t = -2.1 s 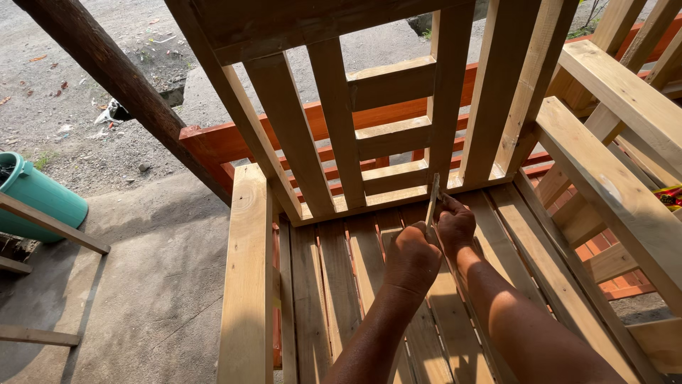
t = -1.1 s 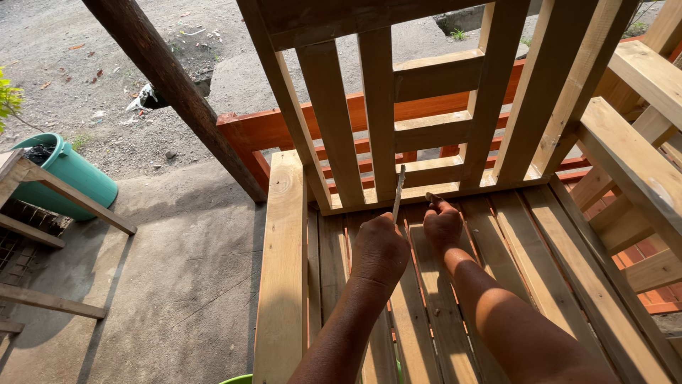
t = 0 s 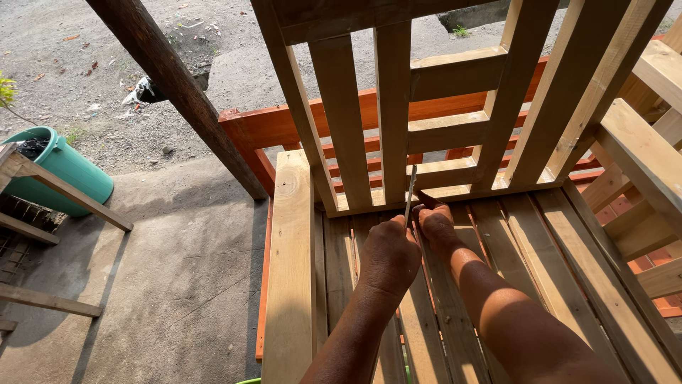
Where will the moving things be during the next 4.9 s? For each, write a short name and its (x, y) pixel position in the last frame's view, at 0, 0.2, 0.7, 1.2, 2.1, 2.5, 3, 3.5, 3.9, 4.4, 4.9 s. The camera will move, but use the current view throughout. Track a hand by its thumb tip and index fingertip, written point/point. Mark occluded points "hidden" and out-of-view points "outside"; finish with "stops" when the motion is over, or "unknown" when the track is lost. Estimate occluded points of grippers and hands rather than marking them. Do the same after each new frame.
thin wooden stick with putty on its tip: (408, 203) (409, 202) (405, 202) (402, 202) (402, 201) (388, 205) (395, 215) (394, 215) (396, 212) stops
left hand: (405, 231)/(409, 238) (406, 230)/(410, 237) (403, 228)/(406, 237) (400, 229)/(402, 236) (406, 220)/(404, 232) (383, 225)/(389, 232) (387, 234)/(394, 235) (385, 233)/(395, 238) stops
right hand: (420, 211)/(415, 198) (408, 206)/(413, 221) (404, 206)/(406, 217) (409, 214)/(402, 206) (387, 211)/(384, 213) (400, 221)/(401, 214) (410, 214)/(408, 209) (420, 207)/(408, 184) (419, 204)/(407, 187) (420, 190)/(411, 165) (426, 188)/(406, 162)

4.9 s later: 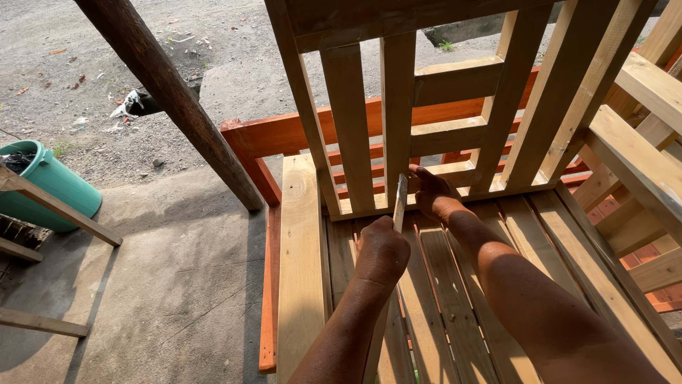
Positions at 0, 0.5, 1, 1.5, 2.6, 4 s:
right hand: (426, 191)/(406, 167) (429, 187)/(408, 170) (433, 206)/(413, 177) (435, 212)/(411, 188) (420, 218)/(409, 195) (416, 219)/(406, 192)

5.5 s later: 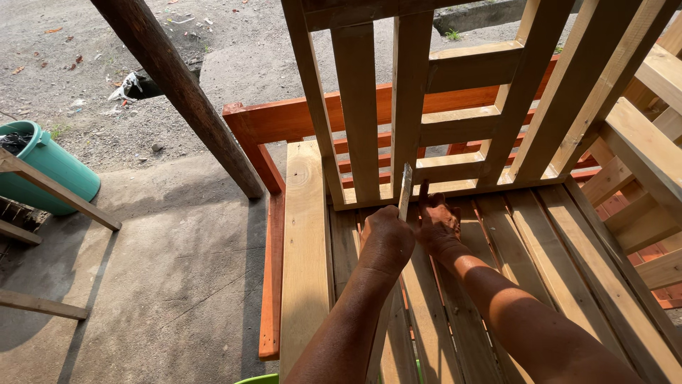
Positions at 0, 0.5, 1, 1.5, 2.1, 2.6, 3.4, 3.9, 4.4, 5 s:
right hand: (413, 222)/(413, 204) (407, 223)/(405, 215) (415, 191)/(417, 189) (423, 200)/(409, 180) (416, 206)/(417, 199) (423, 186)/(421, 184) (431, 180)/(424, 163) (435, 184)/(417, 159) (436, 197)/(418, 174) (422, 214)/(408, 190)

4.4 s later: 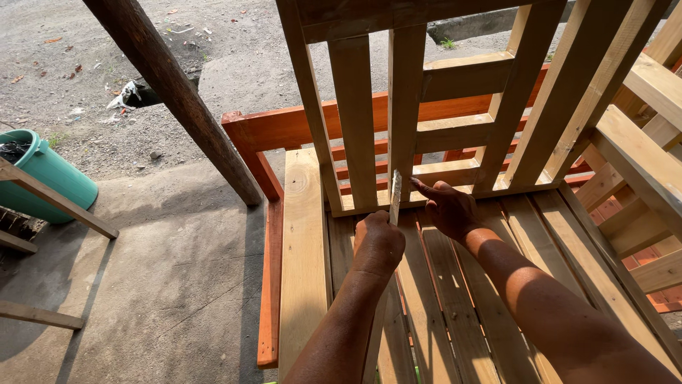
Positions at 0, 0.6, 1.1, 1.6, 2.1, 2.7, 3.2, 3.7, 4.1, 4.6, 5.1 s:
right hand: (433, 203)/(414, 180) (419, 220)/(405, 196) (404, 232)/(405, 215) (396, 236)/(402, 215) (403, 218)/(411, 197) (399, 223)/(402, 191) (388, 246)/(416, 195) (413, 209)/(419, 202) (404, 211)/(406, 217) (404, 219)/(405, 213) (396, 209)/(391, 206)

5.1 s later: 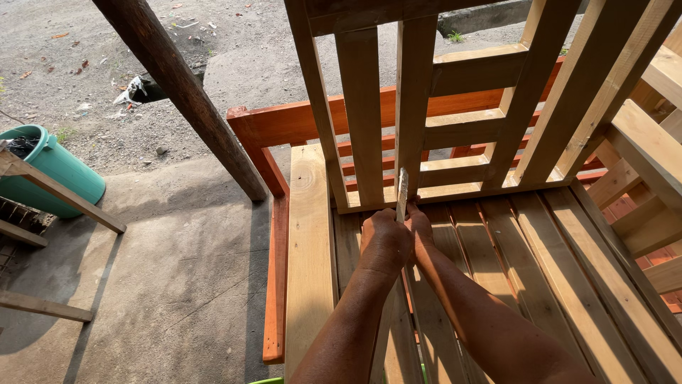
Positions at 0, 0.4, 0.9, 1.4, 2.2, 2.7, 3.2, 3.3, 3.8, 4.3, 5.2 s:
right hand: (403, 206)/(398, 203) (403, 214)/(401, 206) (417, 209)/(411, 170) (420, 206)/(405, 177) (414, 222)/(410, 202) (401, 214)/(393, 210) (401, 214)/(395, 211) (401, 216)/(396, 212) (398, 217)/(396, 213) (401, 218)/(403, 213) (412, 205)/(407, 212)

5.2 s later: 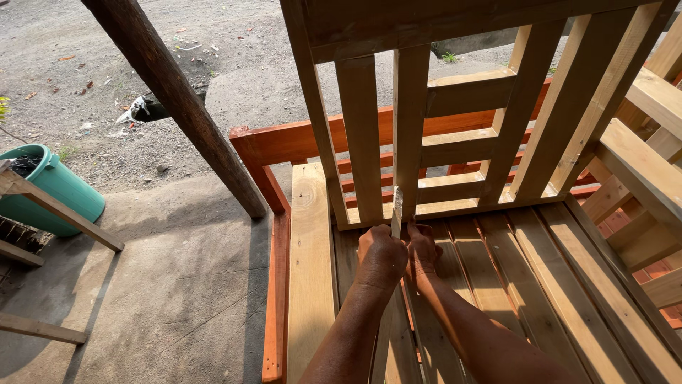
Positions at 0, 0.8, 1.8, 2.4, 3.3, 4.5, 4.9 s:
left hand: (392, 240)/(398, 250) (386, 237)/(392, 245) (387, 241)/(394, 241) (394, 234)/(389, 236) (396, 237)/(407, 238) (390, 234)/(402, 246) (384, 232)/(395, 243)
right hand: (411, 220)/(406, 228) (396, 232)/(397, 215) (376, 255)/(383, 235) (375, 235)/(377, 223) (412, 233)/(407, 197) (422, 231)/(417, 208) (404, 233)/(392, 206)

